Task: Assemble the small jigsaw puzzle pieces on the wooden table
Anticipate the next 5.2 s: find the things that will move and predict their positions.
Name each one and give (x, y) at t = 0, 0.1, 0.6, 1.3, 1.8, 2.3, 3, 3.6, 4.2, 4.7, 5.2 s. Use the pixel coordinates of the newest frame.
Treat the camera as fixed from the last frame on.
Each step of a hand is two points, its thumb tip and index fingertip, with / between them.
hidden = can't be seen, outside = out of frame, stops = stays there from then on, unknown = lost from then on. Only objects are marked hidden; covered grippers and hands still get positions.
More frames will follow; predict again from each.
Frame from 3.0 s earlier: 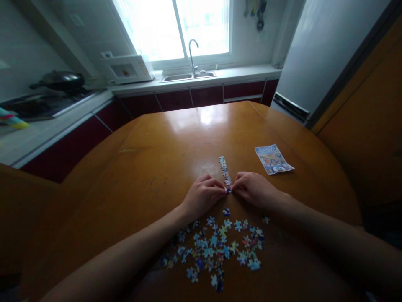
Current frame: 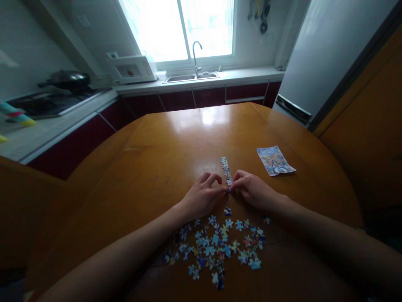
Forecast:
left hand: (219, 193)/(230, 192) (221, 193)/(231, 192) (202, 174)/(207, 176) (208, 180)/(213, 182) stops
right hand: (238, 189)/(230, 194) (238, 189)/(229, 195) (247, 174)/(240, 177) (245, 176)/(241, 178) (244, 176)/(240, 178) (244, 176)/(240, 178) (244, 176)/(240, 178) (242, 178)/(240, 180) (233, 220)/(238, 227) (238, 196)/(237, 201) (242, 197)/(239, 202)

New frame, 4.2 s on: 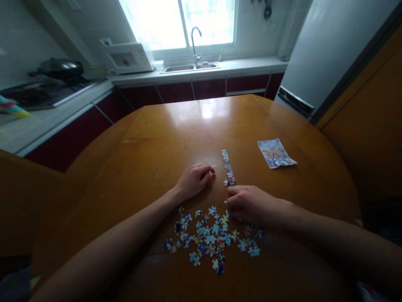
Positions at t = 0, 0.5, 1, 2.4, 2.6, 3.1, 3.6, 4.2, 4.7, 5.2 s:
pale blue and purple jigsaw piece: (260, 223) (260, 223) (260, 223) hidden hidden (255, 204) (253, 204) (250, 204) (244, 198) (226, 177)
left hand: (208, 173)/(215, 175) (208, 174)/(215, 176) (209, 173)/(214, 174) (209, 173)/(215, 175) (208, 173)/(214, 175) (209, 174)/(215, 175) (209, 174)/(215, 176) (209, 174)/(215, 176) (210, 175)/(217, 176) (219, 189)/(227, 187)
right hand: (233, 211)/(237, 217) (238, 188)/(237, 193) (242, 188)/(238, 194) (261, 216)/(263, 221) (260, 219)/(261, 223) (258, 204)/(257, 206) (256, 198)/(256, 200) (259, 202)/(257, 202) (250, 198)/(251, 200) (229, 176)/(225, 180)

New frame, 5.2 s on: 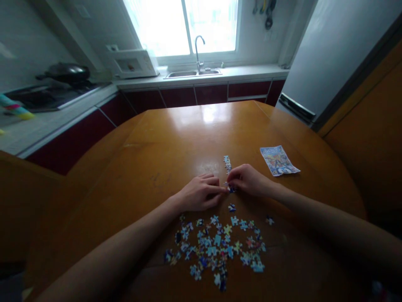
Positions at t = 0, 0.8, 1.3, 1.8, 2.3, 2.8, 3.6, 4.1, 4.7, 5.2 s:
pale blue and purple jigsaw piece: (228, 184) (227, 184) (246, 191) (250, 205) stops
navy blue jigsaw piece: (222, 285) (222, 285) (222, 285) (222, 285) (222, 285) (221, 292) (229, 180) (226, 184) (229, 185) (229, 187)
left hand: (221, 196)/(230, 194) (219, 196)/(229, 194) (222, 194)/(232, 191) (224, 192)/(226, 191) (211, 170)/(215, 169) (214, 173)/(218, 172) (225, 185)/(224, 179) (227, 188)/(224, 183) (223, 188)/(228, 189) (224, 189)/(228, 191)
right hand: (231, 183)/(227, 187) (230, 184)/(228, 188) (251, 189)/(247, 193) (255, 202)/(255, 205) (226, 222)/(224, 226) (220, 292)/(222, 291) (227, 179)/(226, 174) (226, 183)/(227, 182) (232, 183)/(229, 186) (231, 183)/(229, 187)

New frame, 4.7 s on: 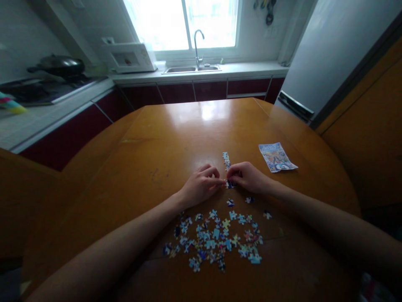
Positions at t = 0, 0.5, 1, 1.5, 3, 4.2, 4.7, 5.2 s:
dark blue and white jigsaw piece: (231, 202) (231, 202) (231, 202) (231, 202) (231, 202) (230, 203) (230, 201) (228, 175)
left hand: (222, 184)/(227, 185) (222, 184)/(226, 187) (218, 184)/(228, 184) (216, 182)/(226, 185) (210, 179)/(222, 178) (210, 180)/(222, 180) (210, 180)/(221, 181) (218, 184)/(229, 187)
right hand: (231, 179)/(227, 182) (229, 179)/(228, 183) (236, 172)/(231, 177) (233, 179)/(230, 186) (240, 183)/(234, 188) (234, 200)/(229, 206) (236, 202)/(234, 204) (232, 173)/(228, 174)

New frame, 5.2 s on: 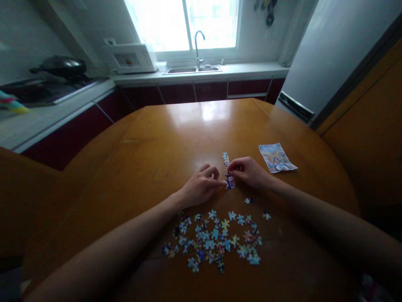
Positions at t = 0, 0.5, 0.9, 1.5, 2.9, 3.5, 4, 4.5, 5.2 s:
left hand: (218, 185)/(229, 187) (219, 186)/(229, 187) (219, 186)/(228, 187) (215, 181)/(226, 182) (214, 180)/(221, 180) (211, 183)/(224, 176) (208, 180)/(220, 173) (209, 179)/(221, 174) (212, 178)/(221, 176)
right hand: (231, 173)/(228, 174) (227, 177)/(224, 178) (228, 170)/(226, 171) (233, 174)/(226, 178) (234, 171)/(228, 176) (234, 171)/(227, 174) (238, 162)/(232, 167) stops

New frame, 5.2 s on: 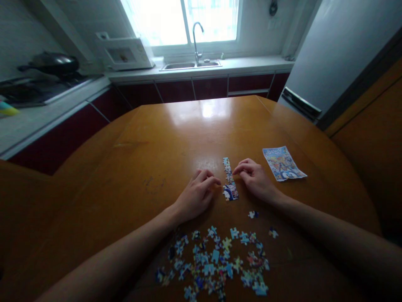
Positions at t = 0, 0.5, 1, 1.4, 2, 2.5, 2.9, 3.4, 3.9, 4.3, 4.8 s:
right hand: (241, 171)/(234, 176) (236, 182)/(229, 186) (237, 179)/(229, 184) (243, 172)/(236, 176) (243, 171)/(236, 175) (243, 170)/(237, 174) (243, 170)/(237, 175) (242, 170)/(237, 175) (244, 170)/(238, 173) (251, 229)/(246, 239) (265, 252)/(268, 257)

